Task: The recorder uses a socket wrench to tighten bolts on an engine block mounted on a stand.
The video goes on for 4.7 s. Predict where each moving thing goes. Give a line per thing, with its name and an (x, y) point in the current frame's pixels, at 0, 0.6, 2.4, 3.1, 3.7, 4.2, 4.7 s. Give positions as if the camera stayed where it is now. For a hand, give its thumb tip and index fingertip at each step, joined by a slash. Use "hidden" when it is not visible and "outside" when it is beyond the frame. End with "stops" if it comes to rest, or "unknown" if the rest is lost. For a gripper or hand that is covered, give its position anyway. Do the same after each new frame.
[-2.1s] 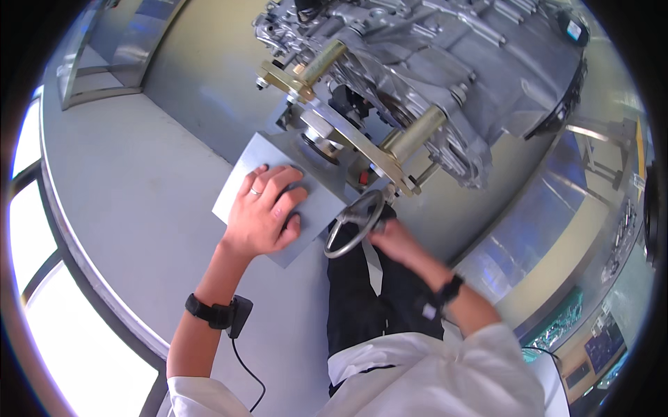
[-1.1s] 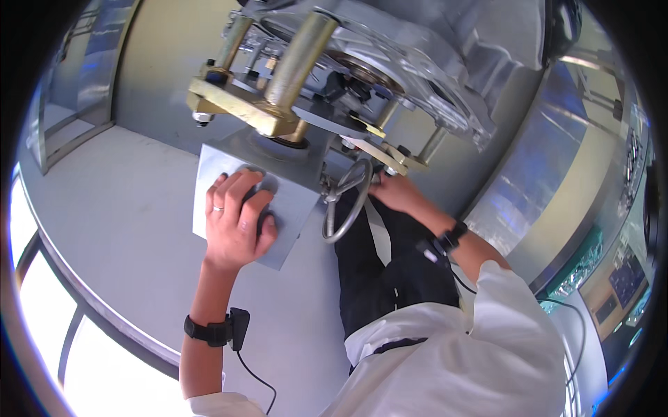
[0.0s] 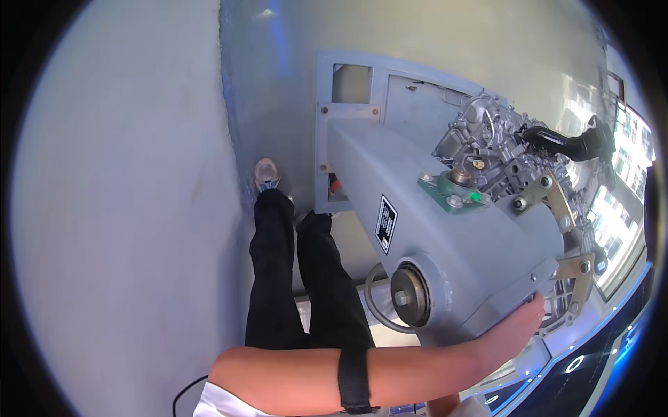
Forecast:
engine block with black oil pan: (522, 172) (543, 230) (507, 226) (529, 208) stops
metal crank handwheel: (384, 299) hidden (403, 291) (418, 322) (418, 322) (418, 322) hidden
left hand: (483, 319)/(498, 307) (486, 335)/(502, 322) (470, 326)/(488, 324) (467, 294)/(488, 288) (567, 310)/(571, 305) (574, 259)/(575, 251) (518, 307)/(519, 303)
right hand: (314, 341)/(319, 325) (355, 283)/(362, 268) (343, 247)/(343, 245) (375, 310)/(367, 305) (342, 346)/(337, 342) (365, 361)/(361, 359) (342, 363)/(336, 358)

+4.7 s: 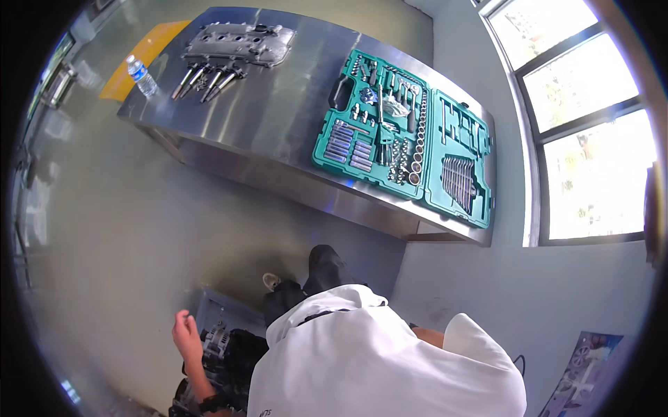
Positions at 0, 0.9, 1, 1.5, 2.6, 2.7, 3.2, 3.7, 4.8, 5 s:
chrome extension bar: hidden (372, 113) (372, 113) (390, 97) (333, 97) (334, 109) (314, 130) (316, 134) (317, 153) (306, 172)
short chrome socket: hidden (373, 94) (373, 94) (392, 104) (431, 114) (423, 106) (425, 103) (418, 102) hidden hidden
left hand: (191, 317)/(187, 313) (359, 134)/(356, 133) (363, 119)/(358, 119) (391, 106)/(392, 101) (329, 107)/(318, 110) (328, 118)/(317, 120) (311, 139)/(302, 142) (314, 143)/(306, 146) (322, 157)/(313, 162) (309, 173)/(303, 185)
right hand: (410, 312)/(410, 312) (411, 128)/(412, 126) (410, 124)/(411, 123) (389, 95)/(389, 99) (428, 110)/(429, 109) (424, 106)/(426, 104) (423, 102)/(425, 100) stops

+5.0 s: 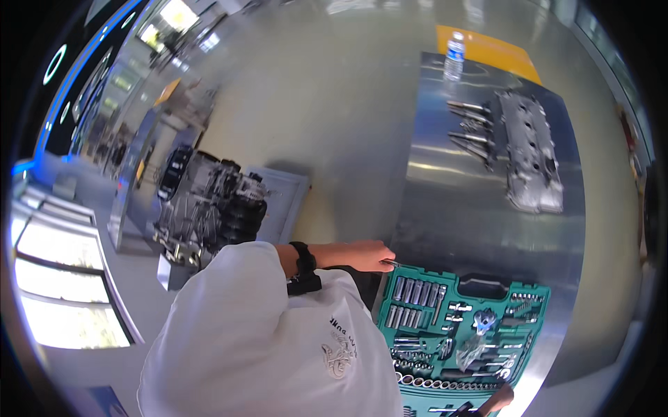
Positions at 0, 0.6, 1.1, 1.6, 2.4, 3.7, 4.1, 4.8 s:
chrome extension bar: (388, 262) (276, 241) (241, 318) (244, 296) (286, 228) (348, 257) (409, 281) (372, 292)
short chrome socket: hidden (300, 199) (179, 181) (182, 183) (459, 397) hidden hidden hidden
left hand: (389, 264)/(378, 261) (277, 246)/(278, 246) (241, 315)/(243, 320) (244, 296)/(245, 301) (286, 234)/(279, 233) (352, 264)/(350, 266) (405, 282)/(406, 289) (367, 292)/(364, 297)
right hand: (510, 373)/(508, 379) (299, 203)/(303, 197) (180, 182)/(179, 179) (183, 182)/(181, 179) (458, 399)/(458, 396) (507, 379)/(506, 382) (512, 363)/(512, 362) (386, 304)/(388, 302)

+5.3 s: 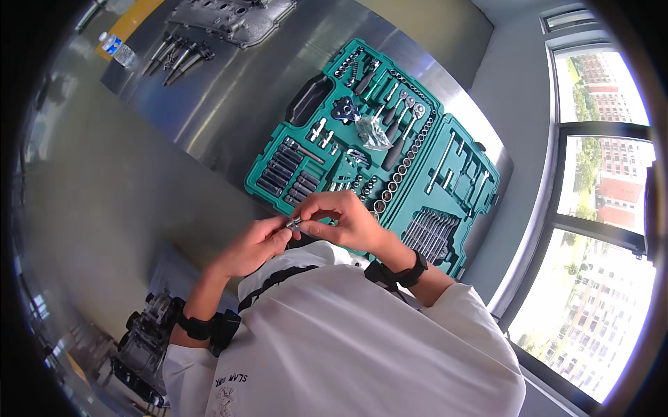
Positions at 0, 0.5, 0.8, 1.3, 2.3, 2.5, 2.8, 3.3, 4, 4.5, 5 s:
chrome extension bar: (289, 226) (279, 214) (273, 207) (231, 249) (175, 390) (161, 388) (153, 393) (122, 376) (125, 381) (127, 387) (121, 384)
large ratchet wrench with black grip: (404, 137) (404, 137) (403, 137) (173, 93) outside (88, 405) hidden (111, 386) (122, 396) (129, 399) (121, 398)
short chrome socket: (295, 223) (285, 208) (280, 200) (232, 237) (172, 396) (165, 401) (162, 410) (139, 384) (139, 379) hidden hidden
left hand: (291, 226)/(296, 240) (281, 194)/(266, 218) (295, 207)/(283, 216) (245, 248)/(245, 237) (163, 390)/(159, 385) (163, 396)/(159, 393) (160, 404)/(156, 402) (133, 382)/(128, 380) (137, 380)/(130, 380) (133, 382)/(134, 386) (123, 378)/(124, 385)
right hand: (305, 227)/(304, 222) (396, 125)/(401, 131) (397, 115)/(401, 127) (199, 88)/(183, 67) outside/(107, 416) unknown

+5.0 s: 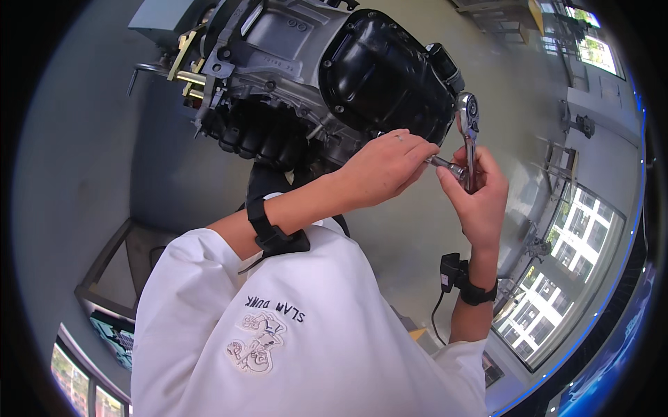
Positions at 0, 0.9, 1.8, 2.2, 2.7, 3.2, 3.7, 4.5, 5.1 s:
chrome extension bar: (440, 163) (420, 141) (409, 149) (411, 130) (412, 148) (409, 133) (409, 131) (406, 136) (427, 142)
large ratchet wrench with black grip: (470, 151) (455, 192) (442, 194) (448, 163) (467, 142) (408, 199) (470, 121) (458, 166) (428, 209)
left hand: (425, 164)/(435, 149) (429, 146)/(422, 138) (427, 171)/(406, 161) (426, 157)/(408, 155) (421, 160)/(397, 152) (417, 142)/(409, 144) (421, 143)/(394, 140) (417, 146)/(396, 144) (432, 147)/(411, 144)
right hand: (442, 167)/(456, 159) (454, 191)/(447, 199) (438, 197)/(440, 188) (440, 172)/(448, 167) (462, 158)/(463, 156) (403, 190)/(408, 199) (469, 134)/(469, 128) (450, 173)/(459, 164) (415, 206)/(414, 225)

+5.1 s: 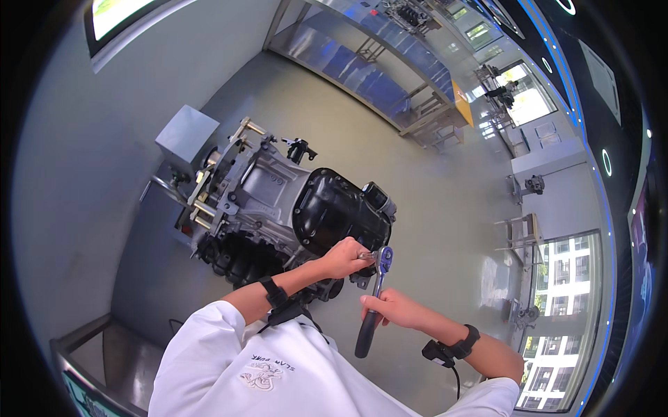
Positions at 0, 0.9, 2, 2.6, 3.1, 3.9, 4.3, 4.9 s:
chrome extension bar: (366, 255) (355, 257) (359, 260) (361, 262) (360, 257) (346, 254) (341, 253) (361, 268)
large ratchet wrench with black grip: (375, 300) (366, 300) (393, 288) (380, 303) (409, 243) (392, 251) (362, 292) (398, 277)
left hand: (372, 259)/(358, 261) (362, 260)/(352, 263) (365, 263)/(355, 266) (362, 265)/(351, 266) (362, 263)/(349, 264) (350, 261)/(338, 261) (346, 255)/(335, 259) (362, 277)/(360, 275)
right hand: (364, 298)/(368, 315) (356, 313)/(362, 313) (392, 301)/(394, 295) (375, 311)/(383, 319) (411, 255)/(409, 248) (395, 266)/(395, 261) (365, 281)/(368, 278) (385, 282)/(384, 271)

